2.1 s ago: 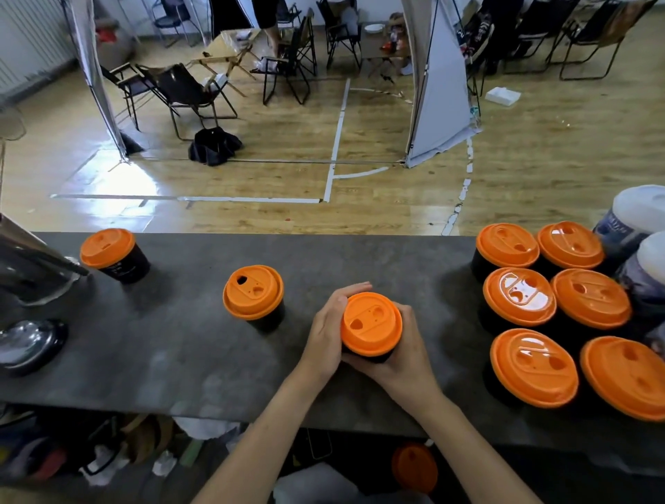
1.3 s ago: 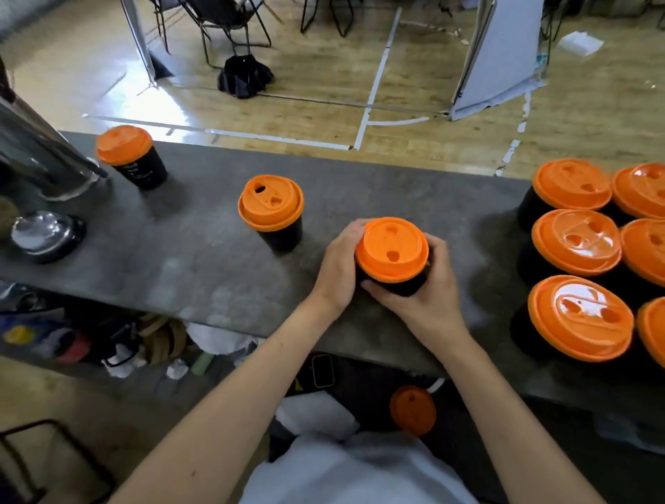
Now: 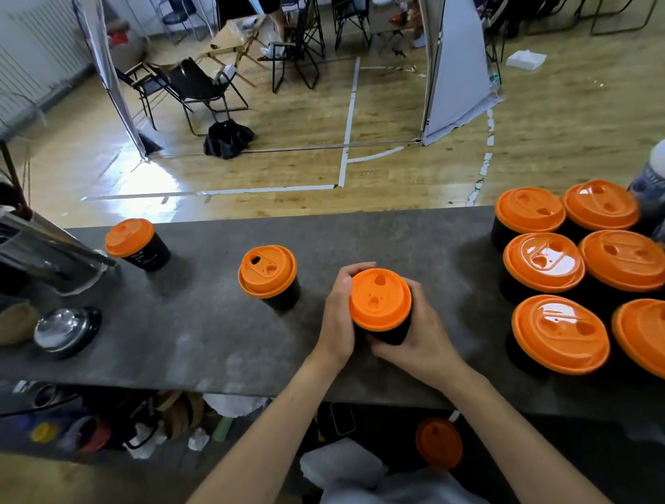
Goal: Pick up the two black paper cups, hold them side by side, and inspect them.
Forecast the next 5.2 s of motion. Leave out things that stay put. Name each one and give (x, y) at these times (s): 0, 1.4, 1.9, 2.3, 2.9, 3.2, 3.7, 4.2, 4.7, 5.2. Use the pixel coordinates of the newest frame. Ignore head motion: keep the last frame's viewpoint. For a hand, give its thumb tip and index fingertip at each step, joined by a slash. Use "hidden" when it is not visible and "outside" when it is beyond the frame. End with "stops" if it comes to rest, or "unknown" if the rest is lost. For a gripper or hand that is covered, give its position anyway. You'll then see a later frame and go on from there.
black paper cup with orange lid: (381, 304) (381, 301) (379, 303) (382, 302) (382, 299) (380, 305) (379, 304) (401, 275) (403, 268) (403, 268)
left hand: (349, 276)/(372, 271) (344, 282)/(370, 272) (345, 280)/(368, 269) (347, 281)/(371, 270) (351, 275)/(372, 267) (346, 277)/(372, 269) (344, 277)/(370, 271) (348, 281)/(366, 281) (236, 321)/(239, 317) (241, 261)/(271, 269)
right hand: (362, 341)/(384, 278) (364, 339)/(392, 276) (368, 337)/(387, 277) (362, 336)/(388, 276) (362, 332)/(384, 274) (366, 339)/(387, 275) (364, 338)/(381, 278) (378, 305)/(409, 267) (398, 311)/(425, 295) (250, 306)/(284, 268)

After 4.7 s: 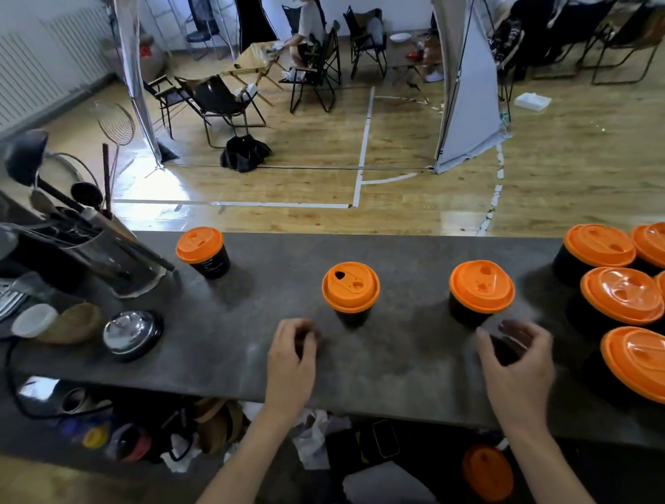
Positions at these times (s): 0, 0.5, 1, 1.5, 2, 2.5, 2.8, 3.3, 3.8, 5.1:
black paper cup with open-spout orange lid: (351, 293) (354, 296) (347, 301) (344, 303) (340, 307) (340, 306) (336, 305) (338, 304) (335, 303) (333, 302)
left hand: (309, 334)/(316, 330) (326, 276)/(349, 285) (318, 282)/(344, 280) (319, 280)/(344, 276) (316, 277)/(345, 279) stops
right hand: (477, 334)/(507, 320) (327, 320)/(364, 285) (324, 328)/(359, 289) (324, 332)/(356, 290) (321, 335)/(347, 289) (321, 332)/(353, 290) (313, 329)/(347, 289) (319, 327)/(350, 288) stops

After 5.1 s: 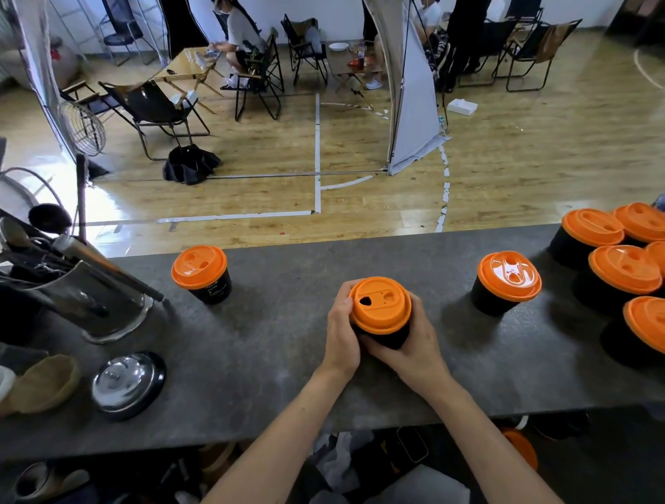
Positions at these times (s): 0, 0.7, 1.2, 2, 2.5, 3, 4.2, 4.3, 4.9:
black paper cup with open-spout orange lid: (381, 311) (383, 312) (383, 310) (418, 278) stops
black paper cup with white print and orange lid: (203, 273) (203, 273) (203, 273) (203, 273) (265, 292) (346, 329) (353, 334) (350, 329) (347, 330)
left hand: (353, 290)/(375, 287) (353, 289)/(379, 289) (353, 286)/(373, 289) (291, 312)/(278, 299) (293, 304)/(254, 262) (367, 360)/(335, 302) (378, 361)/(349, 309) (383, 357)/(340, 310) (380, 356)/(340, 312)
right hand: (360, 341)/(387, 292) (362, 340)/(385, 292) (361, 339)/(385, 294) (361, 335)/(374, 324) (318, 331)/(316, 322) (373, 310)/(360, 315) (381, 300)/(365, 309) (379, 303)/(367, 309) (374, 305)/(367, 303)

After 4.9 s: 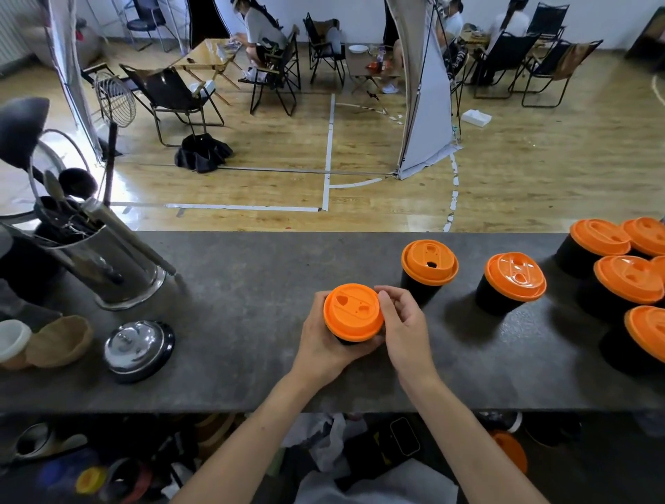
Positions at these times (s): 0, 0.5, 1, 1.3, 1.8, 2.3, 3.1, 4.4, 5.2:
black paper cup with white print and orange lid: (353, 315) (354, 313) (357, 314) (357, 317) (358, 316) (357, 316) (359, 317) (341, 220) outside
left hand: (384, 341)/(348, 297) (385, 340)/(348, 294) (385, 341)/(350, 293) (378, 345)/(355, 295) (380, 346)/(350, 288) (375, 347)/(346, 286) (380, 349)/(346, 284) (366, 226)/(353, 208) outside
right hand: (381, 292)/(375, 290) (383, 295)/(388, 284) (386, 291)/(390, 283) (382, 287)/(381, 282) (387, 289)/(386, 284) (386, 286)/(381, 285) (385, 288)/(383, 287) (356, 256)/(363, 234) outside

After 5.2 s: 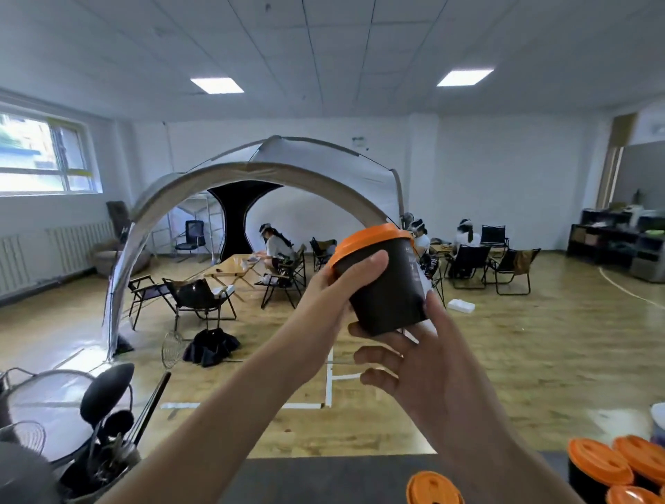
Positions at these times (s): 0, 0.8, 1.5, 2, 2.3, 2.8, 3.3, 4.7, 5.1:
black paper cup with white print and orange lid: (381, 279) (416, 261) (377, 277) (376, 278) (378, 281) (376, 291) (380, 296) (384, 316) (510, 408)
left hand: (385, 265)/(388, 268) (420, 250)/(413, 254) (385, 262)/(381, 257) (383, 262)/(386, 262) (386, 265)/(391, 264) (381, 273)/(389, 276) (372, 272)/(384, 271) (377, 291)/(387, 293) (486, 420)/(476, 347)
right hand: (421, 284)/(357, 308) (426, 268)/(373, 296) (405, 285)/(348, 316) (390, 284)/(344, 309) (400, 281)/(346, 303) (402, 287)/(338, 325) (414, 291)/(341, 332) (414, 303)/(349, 332) (451, 427)/(462, 376)

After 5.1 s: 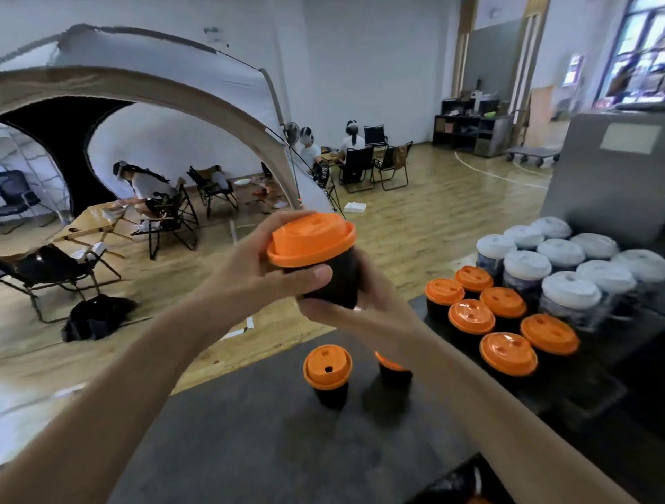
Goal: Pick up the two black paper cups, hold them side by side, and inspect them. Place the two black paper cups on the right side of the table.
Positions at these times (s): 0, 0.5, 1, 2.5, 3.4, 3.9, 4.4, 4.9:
black paper cup with orange lid: (395, 368) (395, 368) (406, 356) (306, 292) (300, 280) stops
black paper cup with white print and orange lid: (320, 260) (479, 379) (471, 379) (446, 381) stops
left hand: (328, 285)/(320, 220) (413, 361)/(405, 308) (412, 375)/(415, 326) (317, 315)/(296, 266) (302, 272)/(297, 247) (306, 281)/(298, 240) (309, 285)/(301, 233) (307, 280)/(298, 232)
right hand: (304, 304)/(315, 255) (448, 406)/(478, 367) (446, 404)/(480, 377) (347, 275)/(285, 301) (335, 271)/(279, 296) (330, 270)/(276, 294) (344, 267)/(280, 291) (346, 270)/(285, 289)

